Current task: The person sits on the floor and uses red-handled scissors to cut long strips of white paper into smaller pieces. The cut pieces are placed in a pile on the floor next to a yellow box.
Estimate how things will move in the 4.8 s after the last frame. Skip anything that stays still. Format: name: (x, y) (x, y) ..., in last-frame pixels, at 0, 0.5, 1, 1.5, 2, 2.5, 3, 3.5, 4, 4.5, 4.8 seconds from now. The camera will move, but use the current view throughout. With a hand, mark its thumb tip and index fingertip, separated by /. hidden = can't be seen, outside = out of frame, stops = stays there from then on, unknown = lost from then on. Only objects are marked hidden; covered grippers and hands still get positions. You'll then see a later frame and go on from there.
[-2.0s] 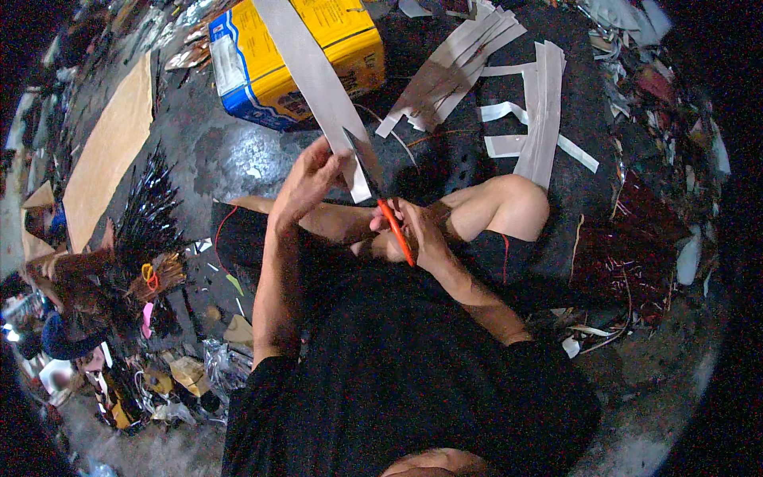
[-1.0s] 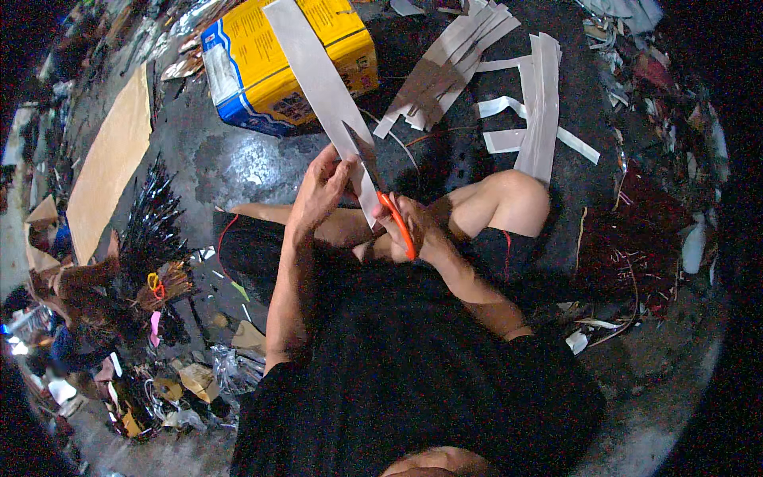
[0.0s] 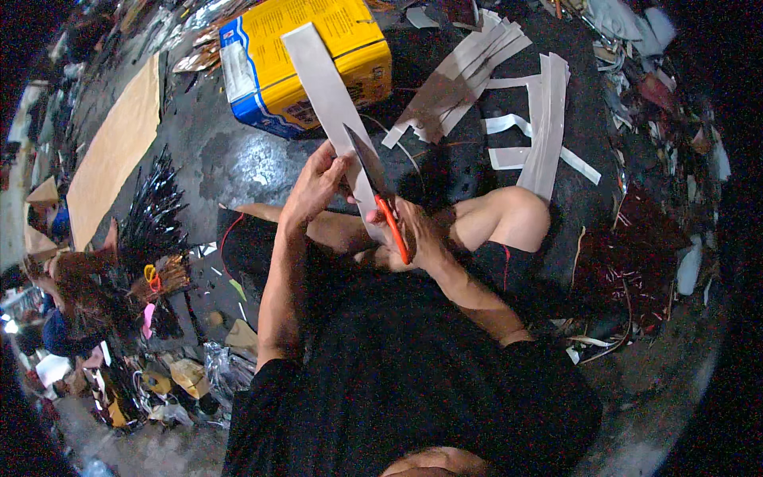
red-handled scissors: (379, 199) (377, 194) (371, 191) (364, 179) (358, 163) (352, 158) (413, 156) (539, 68) (589, 142) (537, 179) (576, 172)
long white paper strip: (351, 141) (348, 145) (351, 154) (341, 137) (336, 141) (330, 150) (350, 142) (463, 74) (469, 76) hidden hidden
long white paper strip: hidden hidden hidden hidden hidden hidden hidden hidden (556, 135) (544, 122) (556, 125)
left hand: (348, 149)/(354, 148) (336, 137)/(344, 129) (320, 116)/(330, 112) (305, 98)/(315, 94) (300, 92)/(311, 82) (307, 98)/(318, 82) (297, 79)/(291, 58) (425, 191)/(428, 173) (402, 142)/(400, 129) (403, 169)/(403, 157) (395, 173)/(396, 162)
right hand: (380, 231)/(382, 207) (378, 238)/(378, 207) (365, 239)/(373, 207) (367, 205)/(363, 197) (363, 195)/(357, 177) (340, 187)/(348, 165) (417, 171)/(396, 155) (509, 53)/(511, 55) (575, 141)/(580, 144) (543, 191)/(548, 182) (575, 175)/(581, 170)

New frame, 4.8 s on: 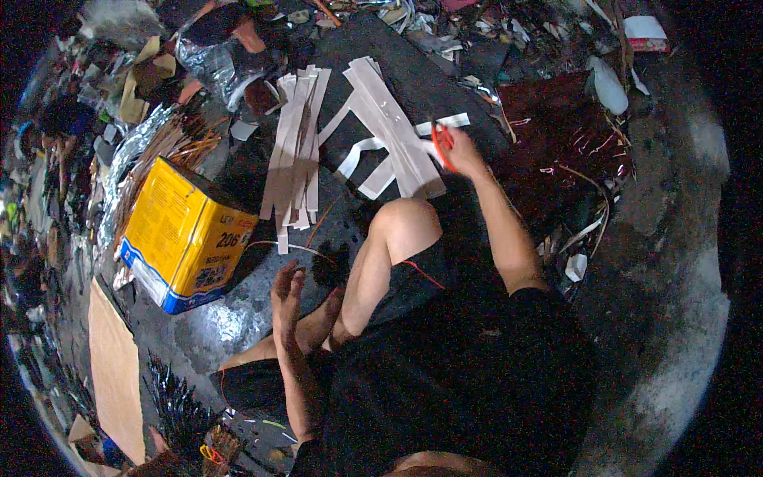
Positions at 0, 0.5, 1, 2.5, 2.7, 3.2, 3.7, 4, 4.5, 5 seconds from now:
red-handled scissors: (440, 140) (405, 38) (108, 160) (318, 312) (313, 309) (308, 308) (306, 310) (304, 314) (299, 310) (292, 306)
long white paper strip: (393, 122) (312, 69) (181, 237) (199, 249) (205, 251) (219, 261) (226, 268) (233, 275) (244, 277) (246, 278)
left hand: (300, 274)/(298, 264) (333, 217)/(262, 178) (232, 272)/(235, 268) (256, 294)/(261, 286) (260, 297)/(263, 286) (262, 295)/(266, 287) (263, 298)/(264, 288) (252, 297)/(255, 287) stops
right hand: (441, 143)/(443, 133) (375, 38)/(351, 22) (91, 182)/(107, 174) (331, 341)/(325, 320) (328, 345)/(325, 319) (323, 336)/(319, 317) (320, 327)/(314, 321) (315, 331)/(311, 320) (307, 321)/(310, 320) (306, 334)/(300, 316)

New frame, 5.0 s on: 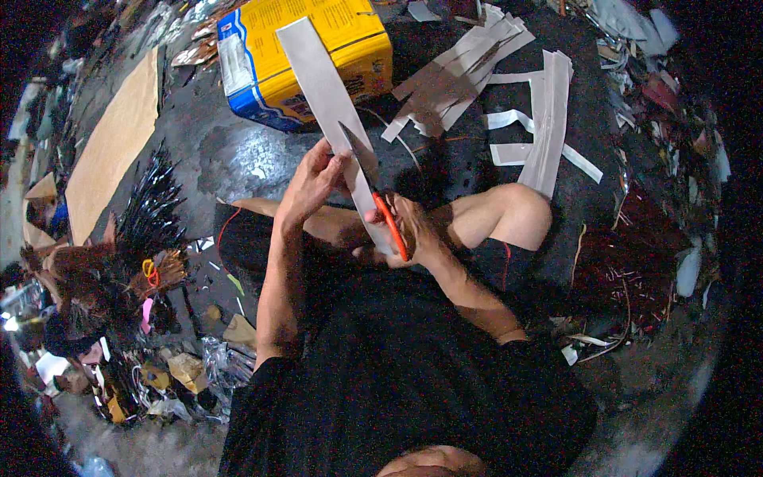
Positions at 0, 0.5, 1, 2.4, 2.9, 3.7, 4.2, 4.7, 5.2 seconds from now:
red-handled scissors: (377, 196) (379, 183) (380, 178) (364, 175) (416, 159) (536, 41) (548, 183) (565, 170) (661, 163)
long white paper strip: (346, 134) (358, 137) (361, 142) (354, 164) (379, 159) (465, 55) (486, 74) hidden hidden
long white paper strip: hidden hidden hidden hidden hidden hidden (553, 129) (557, 123) (590, 98)
left hand: (348, 151)/(353, 143) (351, 146)/(352, 129) (347, 130)/(354, 119) (321, 97)/(328, 82) (361, 101)/(353, 82) (414, 96)/(402, 79) (406, 176)/(407, 166) (404, 182)/(408, 172) (543, 98)/(529, 18)
right hand: (368, 232)/(374, 211) (379, 208)/(377, 201) (376, 200)/(376, 194) (350, 254)/(363, 187) (392, 180)/(412, 161) (535, 51)/(543, 59) (549, 195)/(556, 190) (564, 170)/(573, 167) (631, 166)/(636, 139)

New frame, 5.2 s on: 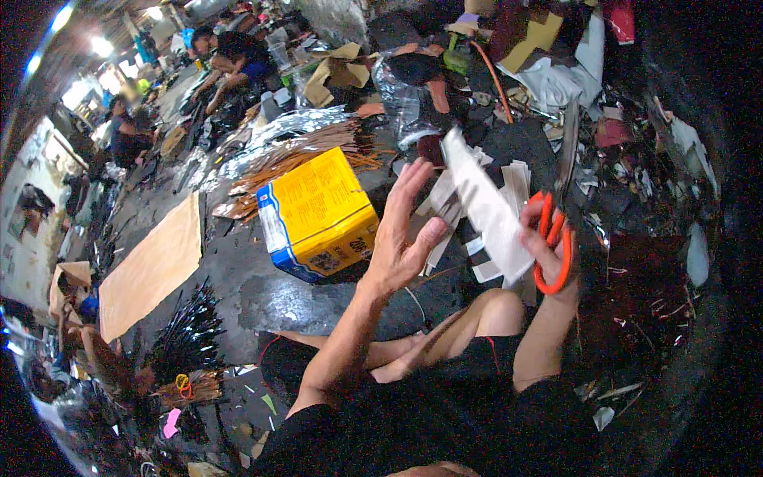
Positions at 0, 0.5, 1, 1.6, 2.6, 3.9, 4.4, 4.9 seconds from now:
red-handled scissors: (556, 215) (452, 243) (375, 250) (412, 294) (396, 335) (390, 327) (387, 329) (385, 322)
long white paper strip: (486, 209) (381, 220) (335, 229) (327, 221) (333, 233) (345, 256) (354, 273) (358, 274)
left hand: (447, 228)/(433, 180) (379, 224)/(376, 216) (308, 234)/(306, 235) (350, 271)/(355, 279) (362, 293)/(369, 292) (362, 295)/(365, 288) stops
right hand: (527, 234)/(533, 213) (471, 245)/(439, 239) (371, 265)/(376, 260) (417, 295)/(403, 299) (398, 358)/(400, 347) (392, 341)/(388, 340) (386, 353)/(388, 342) (385, 351)/(384, 339)

